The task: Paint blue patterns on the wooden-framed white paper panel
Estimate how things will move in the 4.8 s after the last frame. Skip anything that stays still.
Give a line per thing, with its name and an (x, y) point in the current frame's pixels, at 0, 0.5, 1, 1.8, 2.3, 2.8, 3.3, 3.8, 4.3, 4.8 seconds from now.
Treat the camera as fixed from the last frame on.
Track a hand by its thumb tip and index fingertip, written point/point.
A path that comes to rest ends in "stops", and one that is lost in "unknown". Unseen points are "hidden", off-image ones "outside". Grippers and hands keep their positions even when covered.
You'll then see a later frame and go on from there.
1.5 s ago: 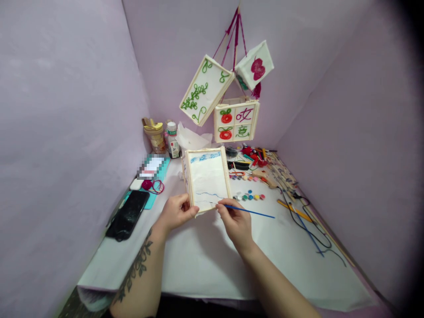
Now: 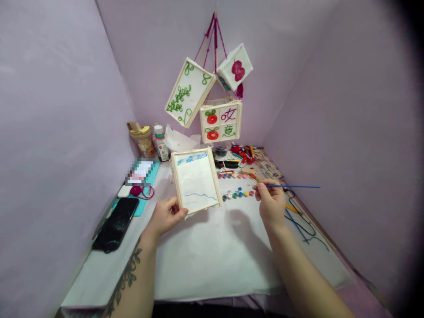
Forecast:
thin blue paintbrush: (285, 186) (265, 191) (261, 190) (237, 207) (237, 206) (238, 207) (246, 203) (244, 194) (236, 193) (230, 191)
right hand: (258, 184)/(258, 185) (247, 190)/(246, 190) (246, 189)/(245, 190) (216, 203)/(215, 204) (215, 203)/(214, 204) (217, 203)/(215, 204) (223, 201)/(222, 202) (226, 198)/(224, 200) (221, 198)/(219, 201) (215, 197)/(213, 200)

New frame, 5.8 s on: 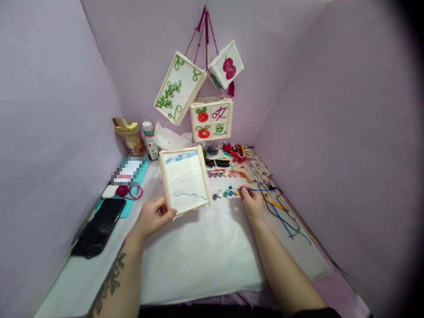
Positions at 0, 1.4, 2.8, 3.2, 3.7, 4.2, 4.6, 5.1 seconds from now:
thin blue paintbrush: (256, 190) (269, 192) (223, 188) (222, 188) (218, 187) (216, 188) (213, 191) (261, 184)
right hand: (242, 188)/(241, 188) (250, 190)/(250, 189) (211, 194)/(211, 197) (210, 194)/(209, 197) (206, 194)/(205, 197) (204, 195)/(203, 197) (199, 197)/(199, 200) (246, 183)/(247, 184)

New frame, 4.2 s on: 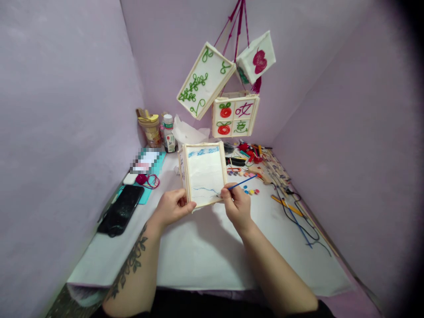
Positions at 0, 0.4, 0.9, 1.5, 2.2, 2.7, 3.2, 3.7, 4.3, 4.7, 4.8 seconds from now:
thin blue paintbrush: (237, 185) (234, 187) (284, 186) (269, 188) (269, 188) (268, 187) (272, 186) (269, 186) (290, 194) (259, 191) (255, 190)
right hand: (224, 190)/(222, 192) (220, 192)/(218, 195) (267, 183)/(267, 184) (258, 187)/(256, 187) (258, 186)/(255, 186) (258, 186)/(255, 186) (262, 185)/(260, 186) (260, 185)/(257, 186) (282, 189)/(278, 184) (247, 191)/(241, 192) (244, 189)/(236, 188)

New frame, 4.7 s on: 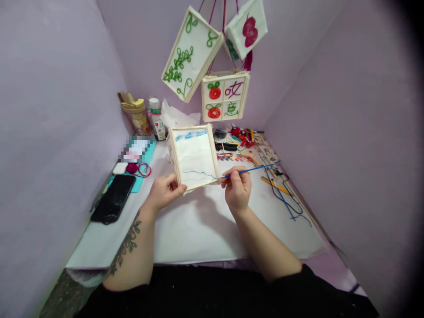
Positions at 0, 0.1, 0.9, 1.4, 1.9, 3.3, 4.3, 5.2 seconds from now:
thin blue paintbrush: (246, 171) (242, 171) (241, 169) (237, 170) (237, 170) (254, 166) (242, 176) (231, 175)
right hand: (235, 172)/(229, 173) (232, 170)/(225, 170) (222, 174)/(219, 177) (219, 175)/(217, 178) (218, 174)/(216, 177) (243, 168)/(240, 168) (220, 178)/(217, 179) (212, 178)/(209, 178)

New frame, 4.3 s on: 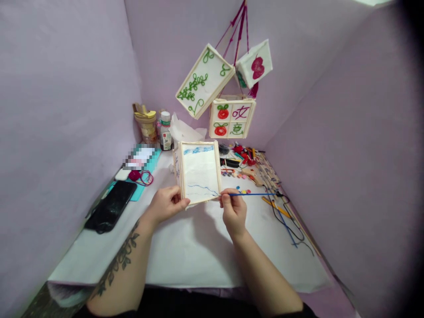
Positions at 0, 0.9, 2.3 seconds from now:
thin blue paintbrush: (246, 194) (235, 193) (254, 185)
right hand: (224, 195)/(221, 195) (216, 194)/(213, 193) (245, 184)/(242, 185)

